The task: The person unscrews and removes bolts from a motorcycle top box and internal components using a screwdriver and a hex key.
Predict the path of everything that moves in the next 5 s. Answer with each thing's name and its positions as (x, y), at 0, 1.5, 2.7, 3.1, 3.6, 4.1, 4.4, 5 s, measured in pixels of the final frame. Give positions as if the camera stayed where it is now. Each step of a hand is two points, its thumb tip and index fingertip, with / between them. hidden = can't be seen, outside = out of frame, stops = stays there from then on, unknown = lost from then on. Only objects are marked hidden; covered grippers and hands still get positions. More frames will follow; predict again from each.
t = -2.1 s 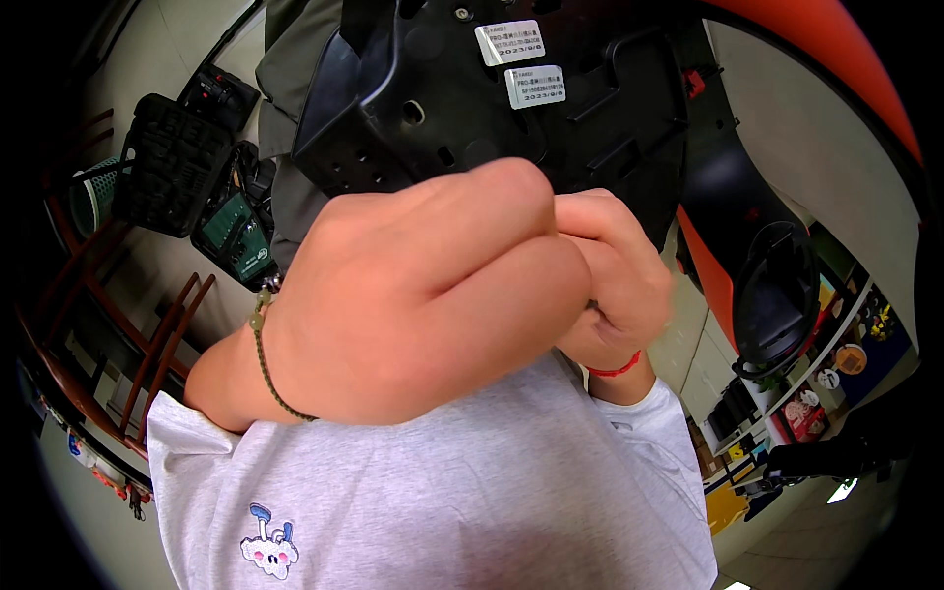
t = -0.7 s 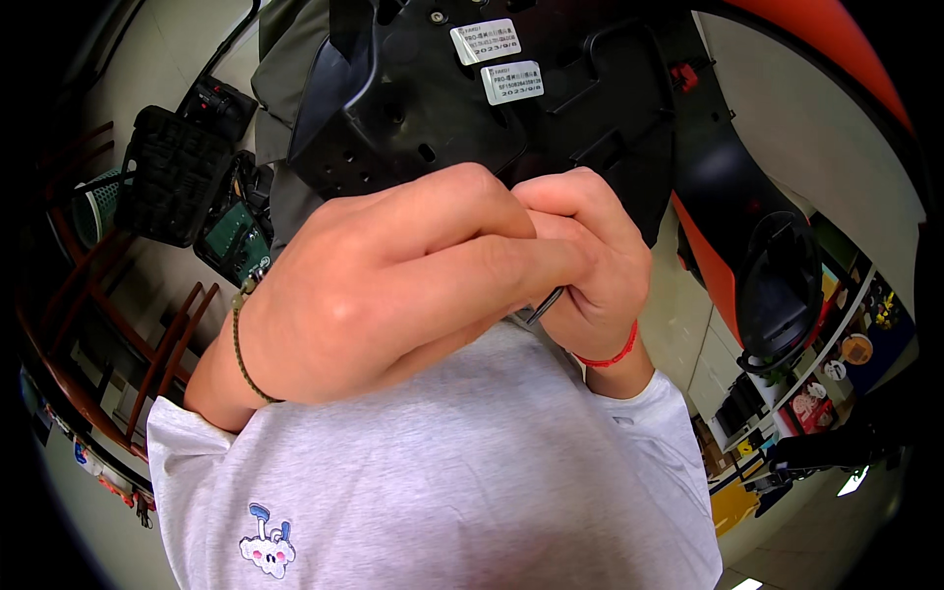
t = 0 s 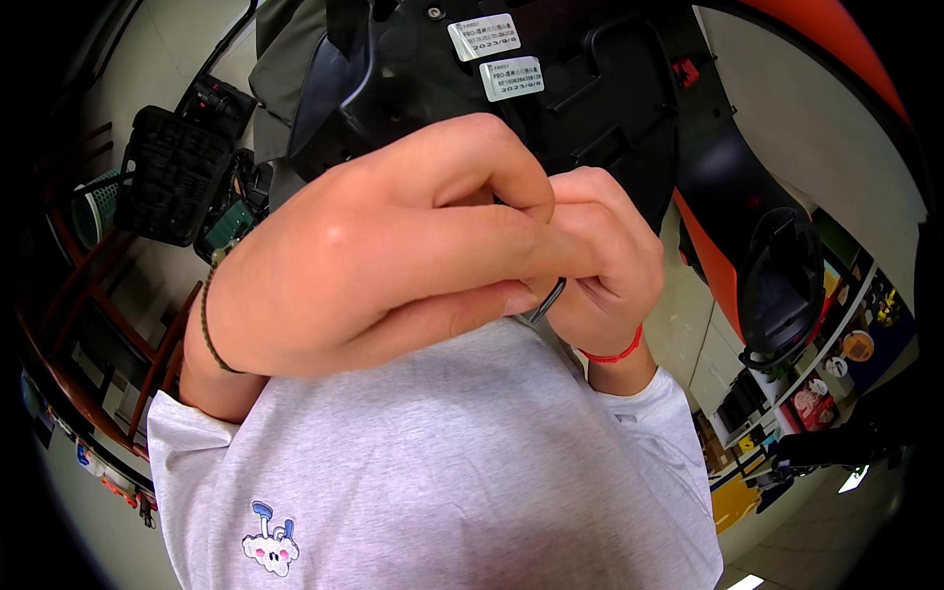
black L-shaped hex key: (550, 296) (559, 266) hidden hidden hidden (559, 299) (548, 310) (565, 280)
left hand: (515, 308)/(552, 265) (515, 288)/(536, 246) (531, 304)/(511, 276) (572, 260)/(570, 241) (532, 254)/(526, 253) (530, 310)/(553, 266) (524, 362)/(542, 296) (535, 313)/(574, 258)
right hand: (494, 244)/(521, 234) (496, 243)/(511, 224) (481, 246)/(500, 224) (510, 246)/(528, 233) (503, 230)/(506, 212) (495, 244)/(513, 227) stops

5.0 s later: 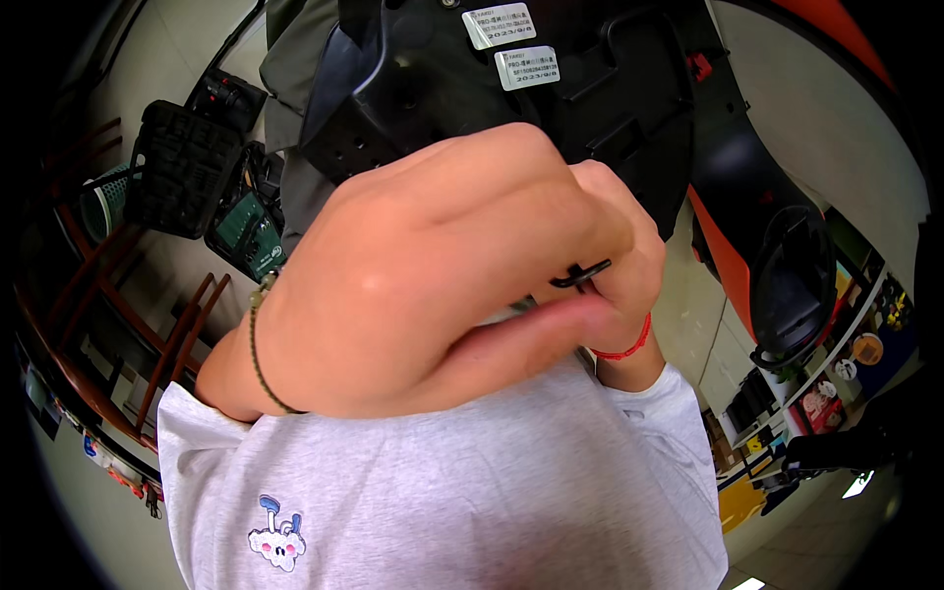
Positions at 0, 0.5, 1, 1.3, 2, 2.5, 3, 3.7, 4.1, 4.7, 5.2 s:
black L-shaped hex key: (580, 274) hidden hidden hidden hidden hidden (565, 267) (588, 225) (587, 229) (574, 225) (598, 191)
left hand: (549, 308)/(590, 251) (520, 312)/(577, 279) (531, 269)/(537, 285) (514, 245)/(518, 268) (542, 326)/(579, 282) (567, 261)/(585, 238) (518, 267)/(575, 228) (538, 258)/(560, 220) (555, 229)/(564, 198) (458, 224)/(483, 181) (302, 157)/(318, 135)
right hand: (516, 242)/(526, 224) (508, 242)/(526, 220) (504, 229)/(528, 211) (510, 236)/(520, 216) (510, 240)/(528, 223) (517, 240)/(534, 224) (507, 229)/(533, 216) (514, 221)/(530, 200) (515, 226)/(522, 202) (528, 219)/(519, 199) (550, 207)/(572, 148)

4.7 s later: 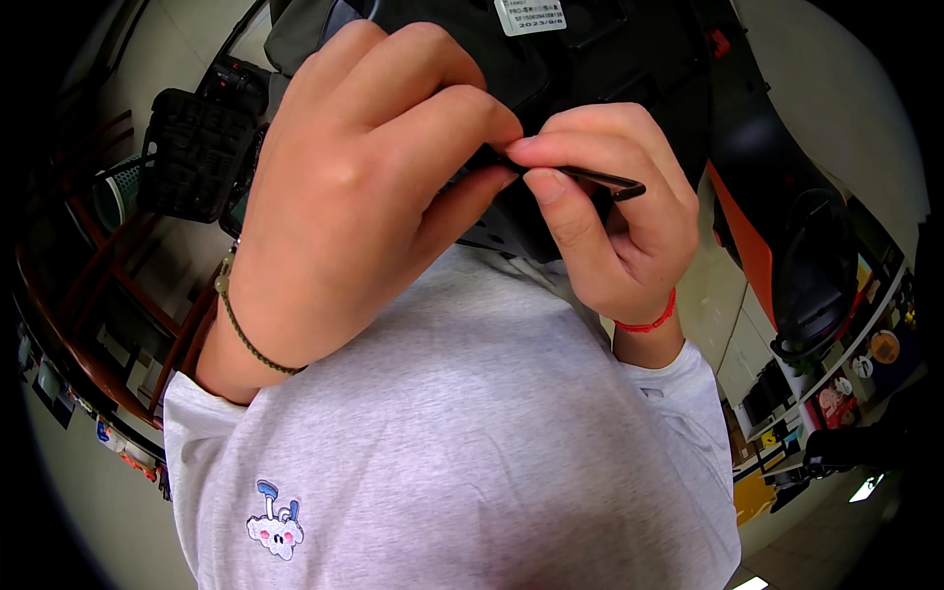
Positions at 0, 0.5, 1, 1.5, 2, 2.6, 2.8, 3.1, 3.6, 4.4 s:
black L-shaped hex key: (587, 177) (611, 139) (572, 132) (574, 141) (579, 147) (584, 154) (553, 133) (553, 153) (552, 185) hidden
left hand: (463, 180)/(487, 129) (285, 93)/(307, 80) (253, 85)/(315, 72) (502, 79)/(527, 25) (564, 113)/(587, 56) (513, 191)/(554, 119) (511, 181)/(517, 116) (564, 172)/(556, 163) (513, 261)/(543, 171) (591, 149)/(568, 159)
right hand: (536, 171)/(526, 148) (560, 158)/(580, 91) (525, 136)/(543, 80) (519, 154)/(532, 102) (504, 143)/(518, 123) (491, 168)/(520, 141) (500, 160)/(516, 125) (511, 165)/(518, 140) (496, 168)/(511, 139) (500, 138)/(524, 127)

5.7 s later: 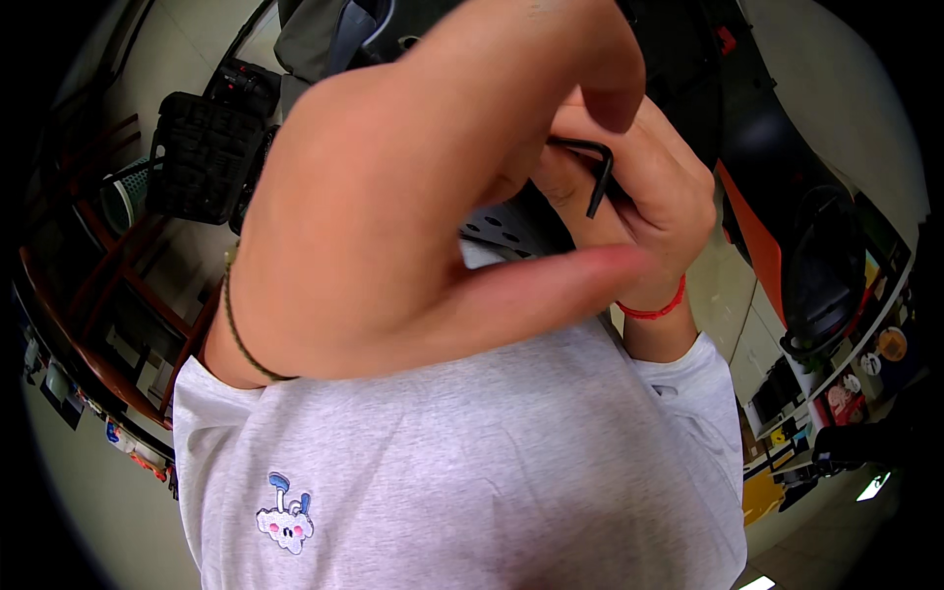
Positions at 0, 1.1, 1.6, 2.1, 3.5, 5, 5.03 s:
black L-shaped hex key: (590, 149) (589, 165) (593, 146) (587, 168) (609, 143) (588, 111) (584, 113)
left hand: (587, 204)/(578, 124) (583, 148)/(580, 102) (520, 173)/(571, 112) (523, 170)/(559, 142) (561, 158)/(594, 121) (492, 128)/(517, 78) (473, 122)/(501, 67)
right hand: (524, 157)/(529, 127) (523, 145)/(548, 131) (522, 151)/(529, 111) (498, 162)/(522, 105) (540, 141)/(536, 95) stops

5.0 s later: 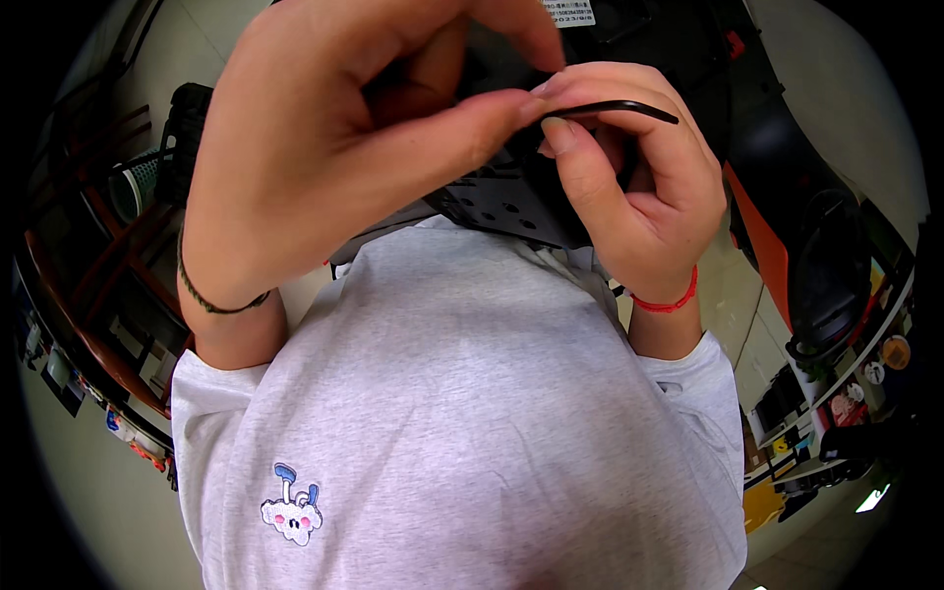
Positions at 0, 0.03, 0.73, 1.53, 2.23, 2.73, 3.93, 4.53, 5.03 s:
black L-shaped hex key: (605, 106) (601, 108) (750, 62) outside outside outside hidden hidden outside
small metal bolt: (519, 122) (519, 122) (435, 75) outside hidden hidden hidden hidden hidden
left hand: (515, 118)/(540, 71) (496, 112)/(525, 61) (389, 12)/(426, 31) outside outside outside outside outside outside
right hand: (556, 129)/(560, 94) (557, 130)/(558, 94) (710, 75)/(679, 38) outside outside outside outside outside outside

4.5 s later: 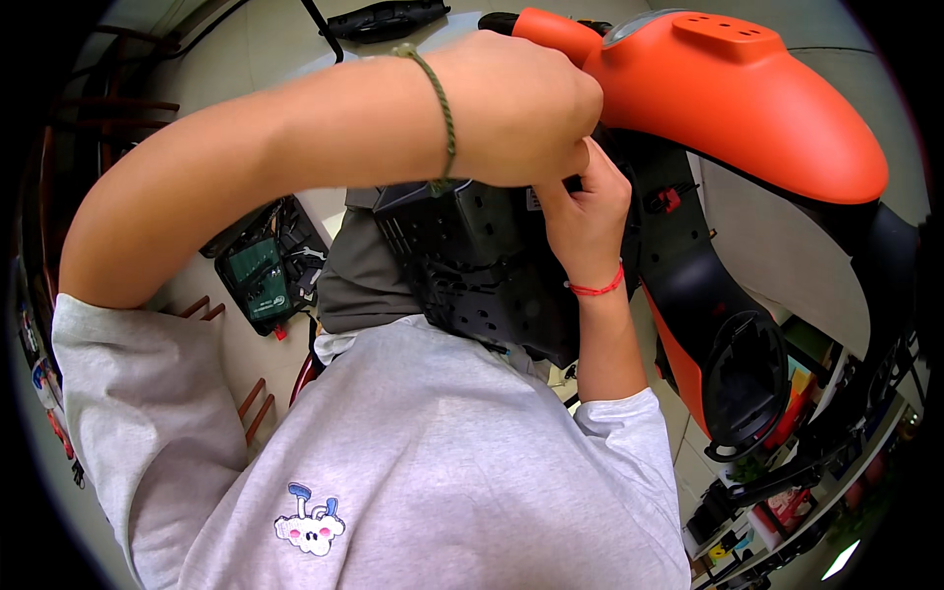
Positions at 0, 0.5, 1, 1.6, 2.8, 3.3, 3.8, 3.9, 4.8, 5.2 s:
left hand: (557, 147)/(528, 135) (558, 168)/(555, 162) (570, 141)/(553, 124) (568, 158)/(571, 145) (549, 159)/(540, 166) (557, 176)/(529, 161) (567, 140)/(546, 126) (577, 145)/(557, 126) (591, 156)/(584, 155) (543, 139)/(549, 158)
right hand: (530, 155)/(541, 151) (522, 150)/(536, 156) (522, 165)/(534, 155) (511, 160)/(524, 146) (516, 161)/(527, 151) (522, 161)/(534, 153) (523, 162)/(538, 148) (521, 158)/(535, 148) (521, 154)/(526, 142) (521, 156)/(522, 141)

